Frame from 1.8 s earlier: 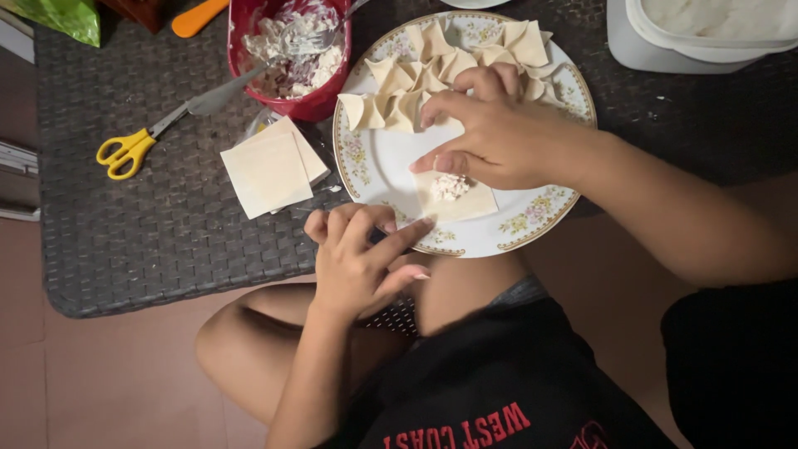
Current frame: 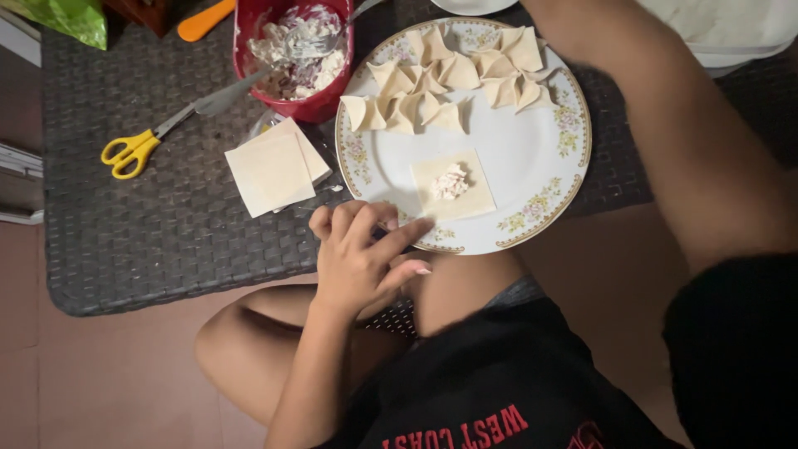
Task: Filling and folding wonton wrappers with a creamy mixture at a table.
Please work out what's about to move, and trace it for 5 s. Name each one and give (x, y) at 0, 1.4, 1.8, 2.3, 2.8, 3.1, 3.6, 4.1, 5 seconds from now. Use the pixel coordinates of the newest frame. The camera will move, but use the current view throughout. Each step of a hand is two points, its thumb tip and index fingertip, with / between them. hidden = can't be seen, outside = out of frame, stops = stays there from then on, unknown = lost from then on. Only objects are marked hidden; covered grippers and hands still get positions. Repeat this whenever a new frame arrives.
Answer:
left hand: (430, 268)/(425, 221) (432, 264)/(426, 220) (430, 250)/(425, 219) (424, 226)/(420, 221) (421, 225)/(418, 221) (414, 213)/(417, 183) (418, 180)/(429, 158) (436, 199)/(431, 154) (418, 195)/(433, 167)

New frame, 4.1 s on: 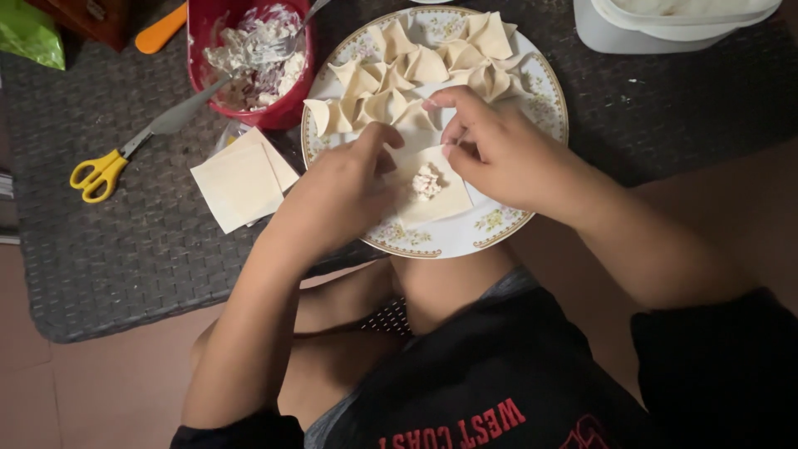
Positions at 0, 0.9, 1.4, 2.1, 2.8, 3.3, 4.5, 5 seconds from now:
left hand: (404, 196)/(395, 148) (385, 193)/(396, 162) (392, 227)/(411, 200) (403, 225)/(410, 208) (420, 184)/(412, 172) (420, 180)/(412, 166) (419, 178)/(408, 158) (424, 191)/(417, 170)
right hand: (447, 155)/(429, 107) (443, 161)/(422, 106) (441, 158)/(422, 101) (445, 161)/(423, 105) (440, 171)/(422, 116) (441, 174)/(419, 120) (435, 181)/(421, 111) (439, 180)/(412, 109)

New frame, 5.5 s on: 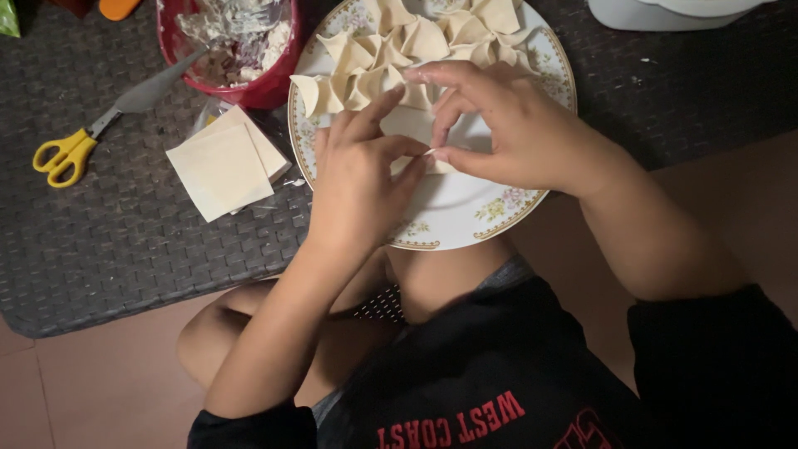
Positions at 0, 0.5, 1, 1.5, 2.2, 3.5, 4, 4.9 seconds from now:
wonton wrapper with creamy filling: (426, 160) (415, 163) (412, 167) (417, 172) (428, 174) (425, 180) (428, 179) (451, 179)
left hand: (422, 169)/(419, 154) (381, 170)/(374, 152) (378, 167)/(369, 131) (397, 167)/(375, 122) (421, 201)/(384, 118) (408, 181)/(412, 115) (410, 189)/(408, 130) (439, 206)/(431, 141)
right hand: (437, 152)/(408, 80) (431, 154)/(401, 82) (441, 156)/(429, 89) (433, 166)/(415, 98) (442, 171)/(422, 107) (445, 174)/(438, 106) (444, 181)/(420, 95) (446, 217)/(483, 103)

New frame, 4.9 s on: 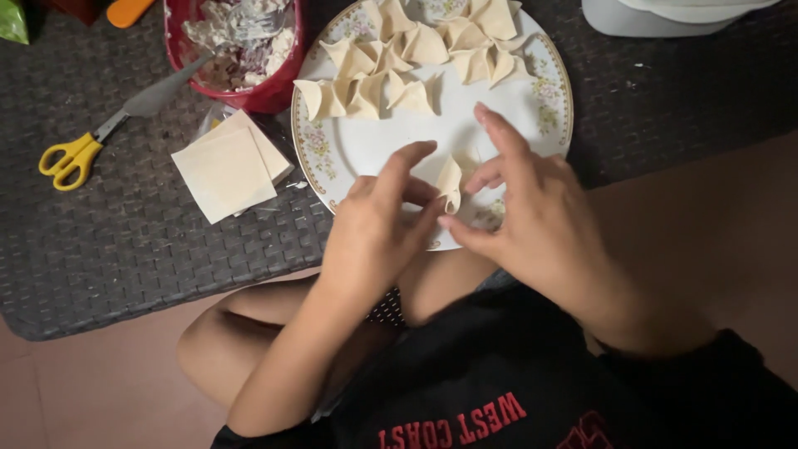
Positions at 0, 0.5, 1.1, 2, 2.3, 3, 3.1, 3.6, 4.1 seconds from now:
wonton wrapper with creamy filling: (450, 183) (444, 182) (445, 184) (447, 180) (456, 171) (447, 148) (444, 147) (432, 159) (432, 182)
left hand: (438, 210)/(430, 146) (426, 204)/(412, 148) (432, 205)/(422, 160) (428, 207)/(434, 147) (424, 201)/(459, 181) (412, 204)/(436, 174) (406, 205)/(431, 171) (408, 201)/(426, 173) (410, 187)/(420, 145)
right hand: (445, 221)/(481, 109) (445, 211)/(474, 112) (439, 217)/(478, 110) (444, 216)/(495, 97) (495, 179)/(553, 53) (480, 146)/(503, 41) (471, 147)/(493, 42) (455, 170)/(459, 52) (449, 172)/(420, 66)

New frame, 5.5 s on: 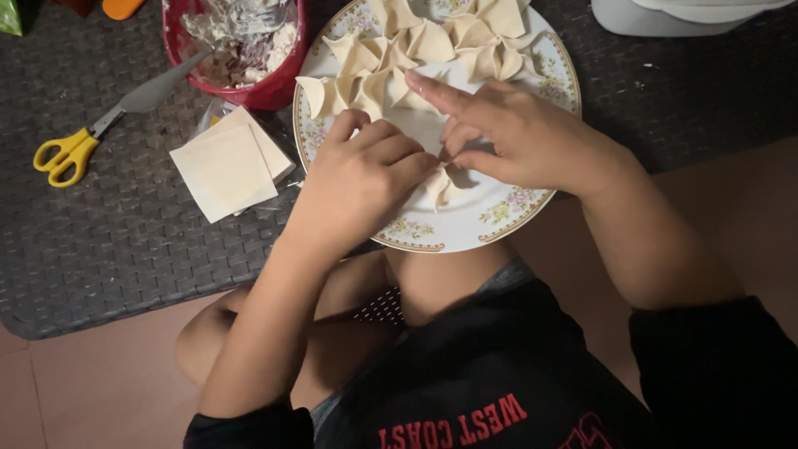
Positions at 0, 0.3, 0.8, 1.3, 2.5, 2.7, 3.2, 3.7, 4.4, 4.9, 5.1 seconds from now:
left hand: (416, 175)/(422, 165) (412, 175)/(426, 165) (410, 184)/(417, 173) (413, 209)/(418, 181) (408, 199)/(414, 178) (390, 181)/(409, 149) (402, 180)/(405, 174) (409, 178)/(413, 168) (393, 192)/(400, 154) (394, 187)/(389, 162) (362, 176)/(352, 147)
right hand: (456, 158)/(410, 82) (455, 161)/(412, 72) (446, 165)/(406, 72) (457, 162)/(455, 77) (463, 179)/(426, 96) (459, 171)/(424, 81) (457, 170)/(423, 85) (457, 168)/(427, 72) (468, 171)/(467, 73) (459, 202)/(458, 99) (450, 190)/(434, 83)

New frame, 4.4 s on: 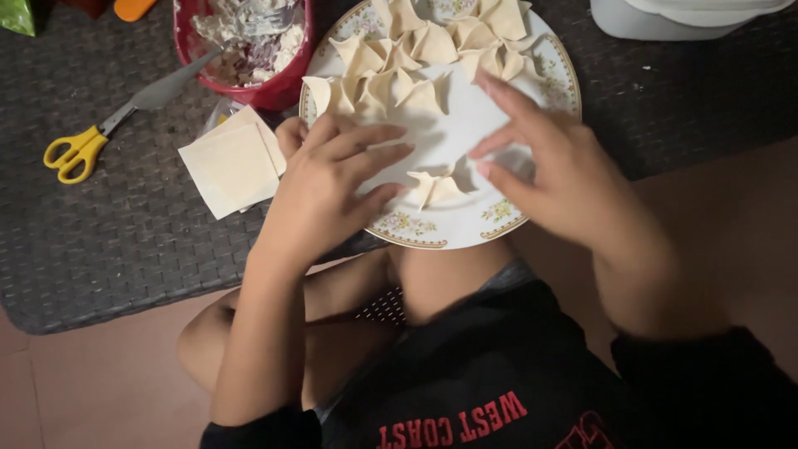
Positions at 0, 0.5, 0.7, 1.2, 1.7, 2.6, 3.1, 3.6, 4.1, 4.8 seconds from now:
wonton wrapper with creamy filling: (435, 187) (435, 187) (435, 187) (428, 186) (488, 117) (461, 100) stops
plain square wonton wrapper: (229, 170) (229, 170) (229, 170) (229, 170) (229, 170) (233, 175) (230, 175) (351, 189) (440, 184) (426, 189)
metal fork: (278, 15) (278, 15) (278, 15) (278, 15) (278, 15) (278, 15) (278, 15) (278, 15) (278, 15) outside
left hand: (397, 190)/(404, 152) (397, 185)/(393, 160) (366, 174)/(357, 144) (328, 162)/(311, 141) (319, 158)/(302, 137) (207, 168)/(165, 145) (179, 168)/(162, 158) (335, 157)/(315, 119) (427, 185)/(394, 115) (387, 186)/(372, 157)
right hand: (471, 169)/(471, 72) (462, 200)/(462, 98) (454, 188)/(439, 81) (439, 186)/(401, 104) (497, 117)/(490, 24) (591, 79)/(658, 25) (591, 88)/(644, 34) (588, 85)/(634, 47) (578, 83)/(621, 48) outside

